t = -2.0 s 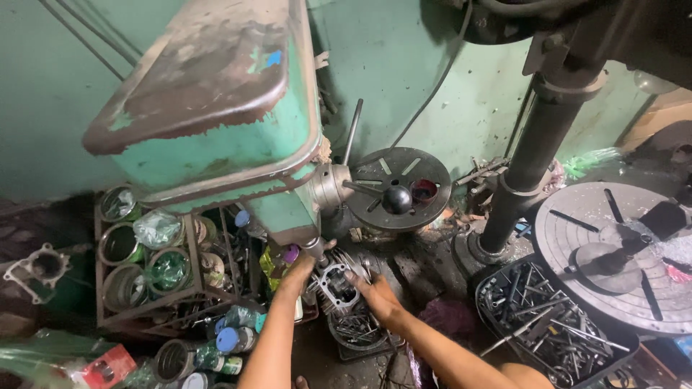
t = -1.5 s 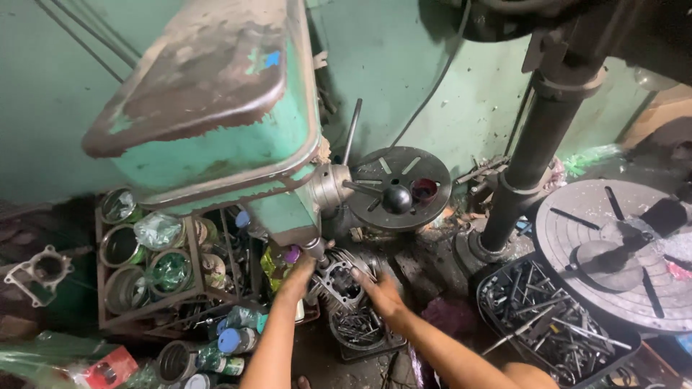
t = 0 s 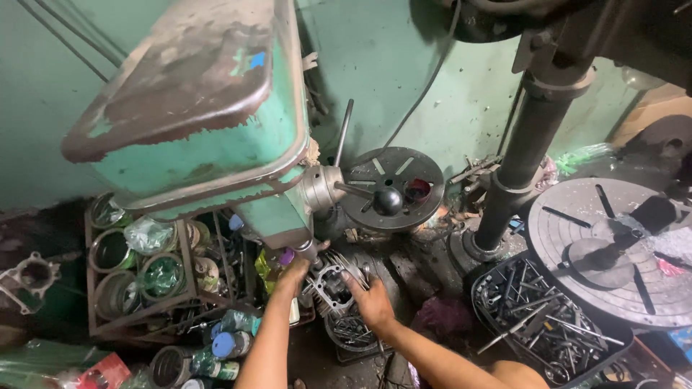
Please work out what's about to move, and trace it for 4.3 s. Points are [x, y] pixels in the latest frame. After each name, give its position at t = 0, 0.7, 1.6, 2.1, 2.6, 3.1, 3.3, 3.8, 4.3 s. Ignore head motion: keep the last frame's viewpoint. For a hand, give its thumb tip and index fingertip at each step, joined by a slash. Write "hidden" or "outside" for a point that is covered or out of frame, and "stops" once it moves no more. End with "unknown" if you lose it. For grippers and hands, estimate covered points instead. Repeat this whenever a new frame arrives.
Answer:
right hand: [347, 278]/[362, 278] [341, 272]/[347, 277] [343, 275]/[369, 276] [344, 276]/[356, 278] [344, 275]/[364, 273] [344, 274]/[362, 279] [344, 276]/[353, 275] [345, 279]/[366, 276] [344, 274]/[351, 274]

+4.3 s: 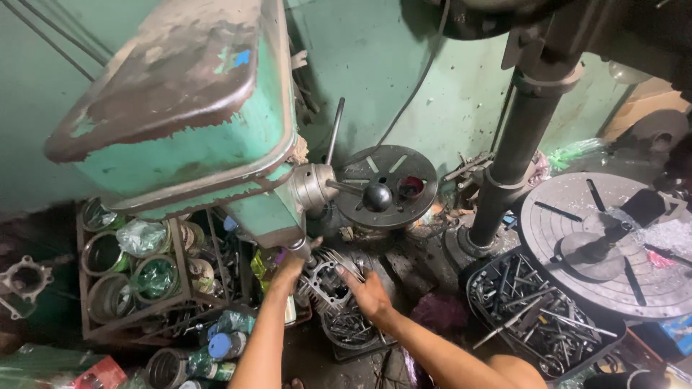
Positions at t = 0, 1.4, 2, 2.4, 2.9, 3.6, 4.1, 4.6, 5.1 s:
left hand: [319, 242]/[308, 244] [317, 237]/[308, 239] [321, 239]/[308, 248] [321, 241]/[301, 236] [319, 238]/[308, 246] [320, 237]/[298, 226] [316, 238]/[307, 242] stops
right hand: [340, 270]/[346, 270] [338, 269]/[363, 269] [340, 275]/[364, 272] [338, 274]/[353, 276] [336, 275]/[356, 271] stops

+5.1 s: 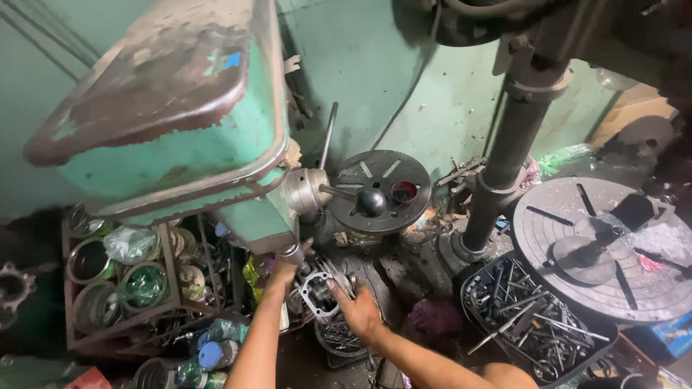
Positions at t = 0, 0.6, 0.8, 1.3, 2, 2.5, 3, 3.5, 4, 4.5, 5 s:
finned metal cylinder head: [322, 291] [324, 289] [323, 289] [321, 290] [330, 294] [312, 292] [300, 290] [308, 285] [308, 285] [306, 291] [330, 294]
left hand: [313, 244]/[307, 249] [313, 242]/[304, 247] [318, 247]/[302, 242] [312, 245]/[295, 242] [278, 269]/[269, 267] [396, 239]/[385, 224] [429, 199]/[414, 182] [423, 200]/[415, 188] [421, 197]/[415, 188] [396, 221]/[394, 207] [282, 306]/[288, 296]
right hand: [332, 285]/[355, 278] [332, 282]/[353, 275] [333, 278]/[358, 273] [329, 280]/[350, 285] [338, 282]/[359, 274] [341, 294]/[358, 277] [321, 341]/[325, 339] [377, 331]/[380, 325] [364, 332]/[372, 322] [339, 291]/[350, 282] [340, 285]/[352, 283]

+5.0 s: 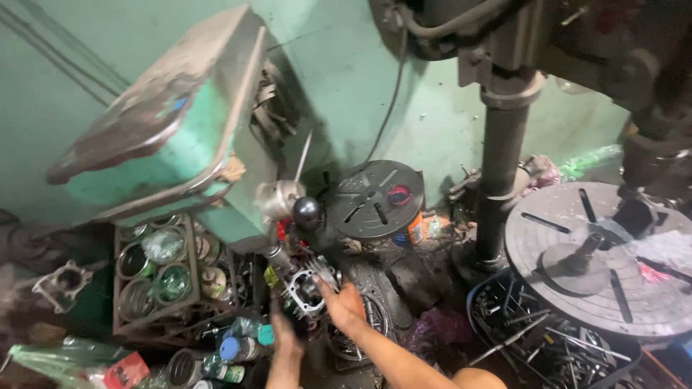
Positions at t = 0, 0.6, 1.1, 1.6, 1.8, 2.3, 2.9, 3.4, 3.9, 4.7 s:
left hand: [273, 298]/[282, 291] [270, 289]/[286, 291] [294, 247]/[301, 249] [308, 251]/[307, 256] [304, 250]/[304, 253] [301, 248]/[293, 246] [302, 247]/[295, 243] [304, 252]/[292, 247] [305, 252]/[296, 246] [303, 250]/[298, 248]

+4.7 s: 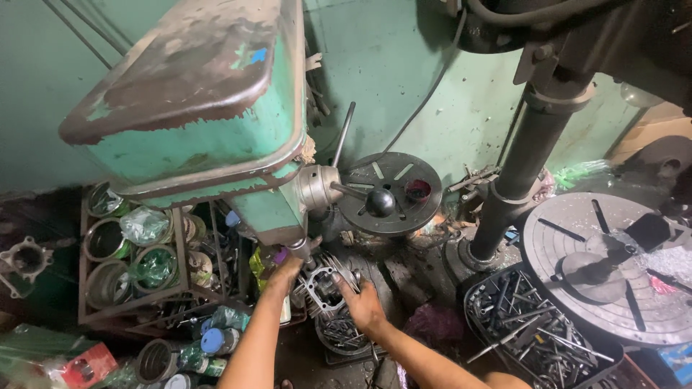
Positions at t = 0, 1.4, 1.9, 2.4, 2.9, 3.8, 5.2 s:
finned metal cylinder head: [327, 287] [310, 288] [316, 279] [312, 281] [318, 279] [322, 281] [343, 286]
left hand: [319, 242]/[307, 238] [433, 211]/[422, 190] [437, 194]/[420, 186] [433, 196]/[422, 185] [371, 240]/[375, 236] [284, 282]/[304, 288] [227, 152]/[221, 135]
right hand: [337, 278]/[355, 276] [339, 290]/[344, 290] [329, 327]/[335, 322] [332, 311]/[336, 305] [345, 279]/[355, 271] [340, 273]/[365, 277] [349, 287]/[356, 291]

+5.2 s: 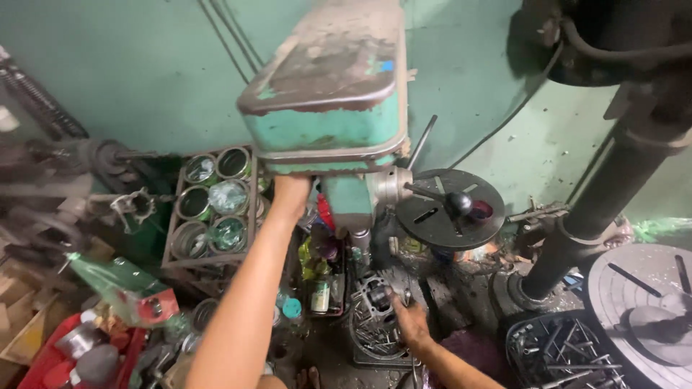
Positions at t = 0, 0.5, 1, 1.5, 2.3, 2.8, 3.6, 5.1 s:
long steel wrench: hidden hidden hidden hidden hidden hidden [421, 267] [325, 275]
left hand: [310, 149]/[306, 134] [297, 182]/[286, 180] [358, 275]/[370, 285] [350, 275]/[363, 280] [350, 263]/[370, 269] [351, 262]/[370, 269] [352, 264]/[369, 272] [320, 290]/[336, 280]
right hand: [390, 293]/[394, 299] [399, 286]/[400, 297] [399, 289]/[402, 290] [378, 309]/[385, 300] [377, 300]/[387, 296] [393, 301]/[419, 304] [463, 262]/[449, 256] [306, 298]/[311, 285]

